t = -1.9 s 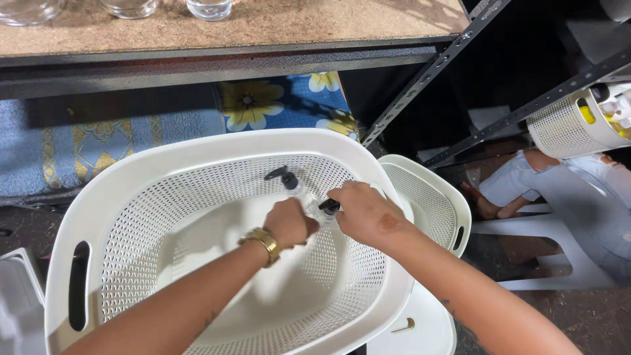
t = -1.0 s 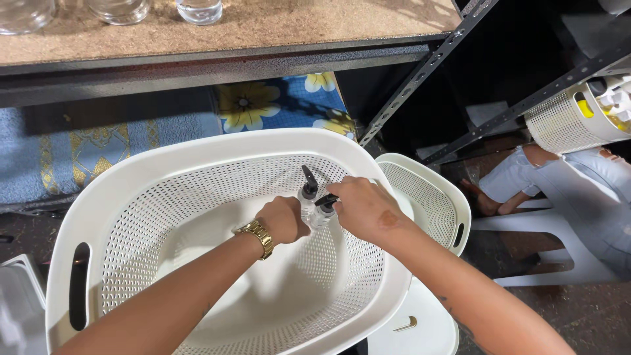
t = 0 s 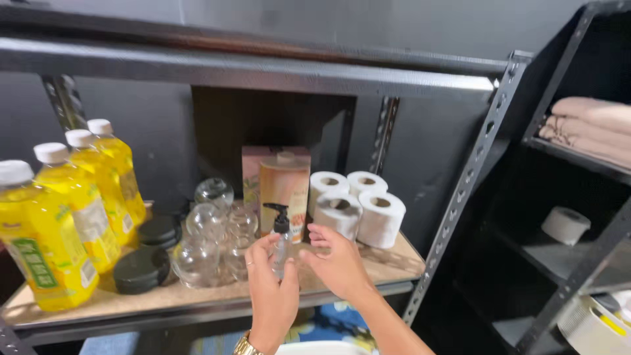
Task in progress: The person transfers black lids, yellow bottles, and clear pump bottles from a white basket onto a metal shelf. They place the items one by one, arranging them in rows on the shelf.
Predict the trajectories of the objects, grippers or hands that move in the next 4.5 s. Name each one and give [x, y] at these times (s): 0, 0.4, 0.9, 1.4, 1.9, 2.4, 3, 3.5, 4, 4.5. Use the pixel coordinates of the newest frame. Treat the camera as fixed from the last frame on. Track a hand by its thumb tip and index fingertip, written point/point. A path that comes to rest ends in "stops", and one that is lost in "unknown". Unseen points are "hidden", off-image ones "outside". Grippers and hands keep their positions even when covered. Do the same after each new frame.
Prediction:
clear pump bottle with black pump: [280, 247] [281, 238] [312, 261] outside outside outside outside stops
left hand: [287, 262]/[280, 242] [294, 264]/[270, 228] [327, 277]/[306, 247] outside outside outside outside outside [250, 297]/[246, 284] [256, 297]/[228, 258]
right hand: [302, 253]/[308, 227] [271, 217]/[271, 199] [309, 236]/[304, 231] outside outside outside outside outside [266, 286]/[260, 276] [239, 278]/[247, 241]

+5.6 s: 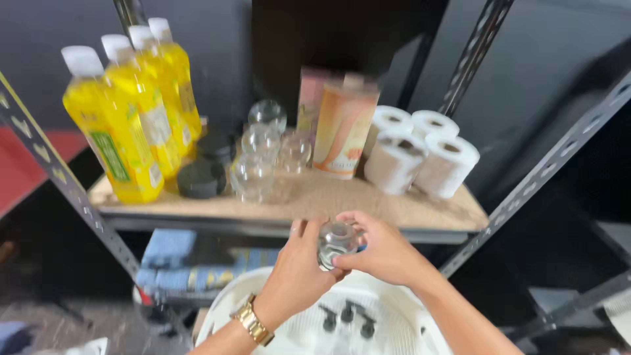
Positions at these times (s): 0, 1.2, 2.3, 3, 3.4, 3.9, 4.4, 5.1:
small round glass cup: [337, 243] hidden hidden hidden hidden hidden hidden outside
small round glass cup: [295, 153] [295, 153] [295, 153] [290, 146] [298, 171] [318, 189] [349, 220] outside
left hand: [345, 270]/[331, 222] outside [350, 297]/[360, 280] [285, 170]/[285, 166] [283, 172]/[287, 171] [307, 191]/[297, 174] [339, 210]/[334, 197] outside
right hand: [336, 263]/[335, 223] outside [361, 288]/[352, 293] [286, 144]/[289, 158] [301, 156]/[305, 170] [311, 173]/[317, 172] [336, 198]/[348, 195] outside/[338, 354]

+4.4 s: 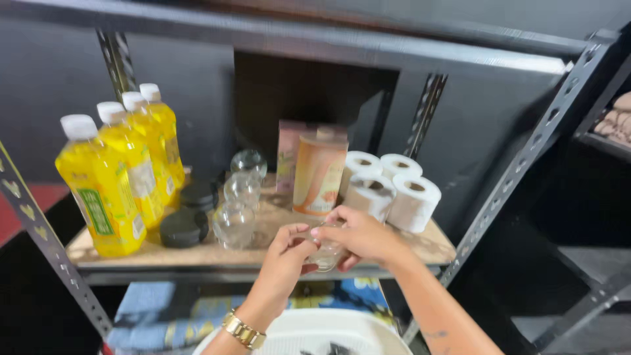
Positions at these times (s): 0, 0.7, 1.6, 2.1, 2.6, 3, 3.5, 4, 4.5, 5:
small round glass cup: [325, 251] outside outside outside outside stops
large round glass cup: [234, 225] [234, 225] [234, 225] [234, 225] [234, 225] [234, 231] [235, 230] [253, 237] [311, 341] outside
left hand: [315, 242]/[311, 231] outside outside outside [306, 329]/[305, 316] [232, 241]/[224, 224] [246, 246]/[219, 208] [261, 257]/[238, 216] outside/[312, 313] outside
right hand: [312, 231]/[323, 228] outside outside outside [308, 313]/[308, 317] [250, 219]/[255, 213] [233, 214]/[235, 213] [248, 229]/[259, 218] [302, 331]/[300, 317] outside

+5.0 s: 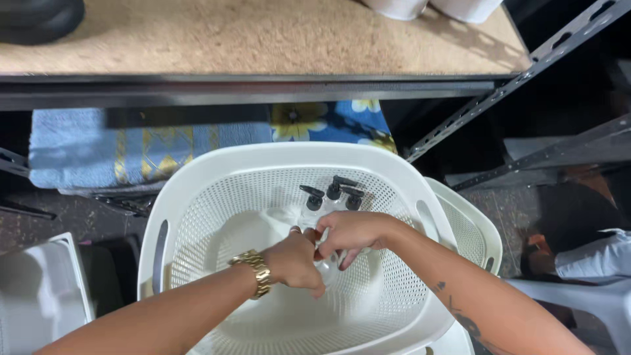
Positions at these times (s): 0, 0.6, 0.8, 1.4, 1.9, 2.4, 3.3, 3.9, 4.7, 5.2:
large round glass cup: [326, 258] [365, 283] [370, 283] [374, 281] stops
large round glass cup: outside outside outside outside outside outside outside [249, 76] [315, 268] [332, 283]
left hand: [324, 297]/[313, 271] [362, 297]/[346, 271] [360, 292]/[351, 282] [359, 294]/[354, 286] [348, 268]/[337, 254] [196, 19]/[196, 22] outside outside/[194, 38] [317, 263]/[303, 251] [321, 283]/[317, 273]
right hand: [316, 259]/[315, 247] [355, 267]/[355, 270] [358, 268]/[356, 271] [358, 264]/[357, 266] [359, 227]/[362, 236] outside outside [235, 11]/[243, 22] [313, 267]/[310, 245] [341, 266]/[330, 270]

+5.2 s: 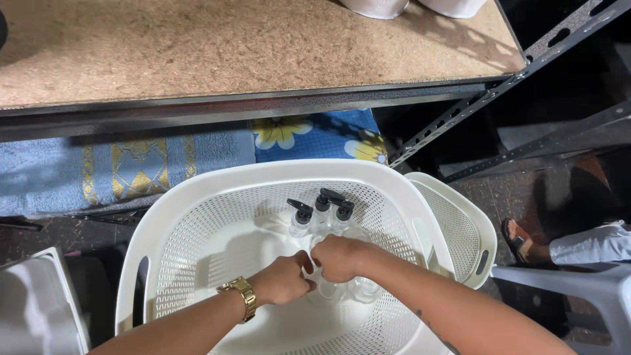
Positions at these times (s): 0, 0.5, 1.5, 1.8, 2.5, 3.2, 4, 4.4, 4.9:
large round glass cup: [324, 285] [300, 292] stops
large round glass cup: outside outside outside outside outside [94, 49] [295, 308] [257, 298] [261, 270]
left hand: [313, 286]/[308, 275] [312, 276]/[313, 269] [165, 112]/[174, 109] outside outside outside [314, 283]/[298, 258] [264, 288]/[250, 260] [266, 266]/[251, 244]
right hand: [333, 268]/[321, 271] [328, 256]/[321, 264] [176, 94]/[177, 109] outside outside outside [308, 296]/[297, 259] [255, 301]/[259, 263] [273, 270]/[273, 255]

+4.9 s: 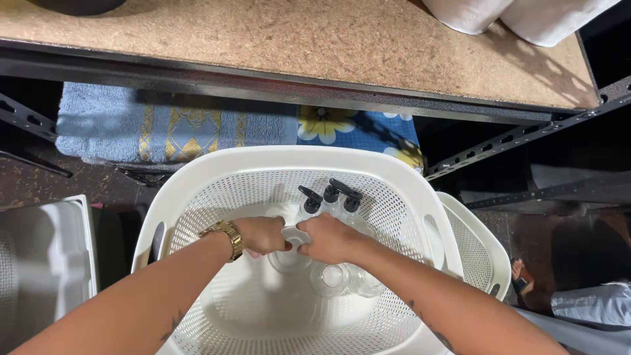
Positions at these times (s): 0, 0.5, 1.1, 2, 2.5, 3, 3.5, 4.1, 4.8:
clear pump bottle with black pump: [310, 209] [310, 209] [310, 209] [307, 208] [312, 206] [344, 251] [328, 300] [278, 286] [239, 255]
large round glass cup: [291, 249] [296, 241] [284, 222] [295, 235] [290, 234] [307, 219] [293, 224] [293, 224] hidden
left hand: [291, 248]/[276, 225] [304, 256]/[279, 219] [277, 240]/[262, 212] [289, 246]/[289, 210] [286, 247]/[288, 201] [296, 229]/[301, 200] [324, 334]/[337, 276] [305, 181]/[307, 167] [236, 203]/[240, 195]
right hand: [299, 253]/[300, 239] [308, 245]/[307, 238] [324, 233]/[328, 237] [303, 212]/[318, 189] [307, 202]/[328, 195] [358, 263]/[381, 242] [333, 307]/[351, 288] [276, 294]/[302, 276] [237, 220]/[251, 218]

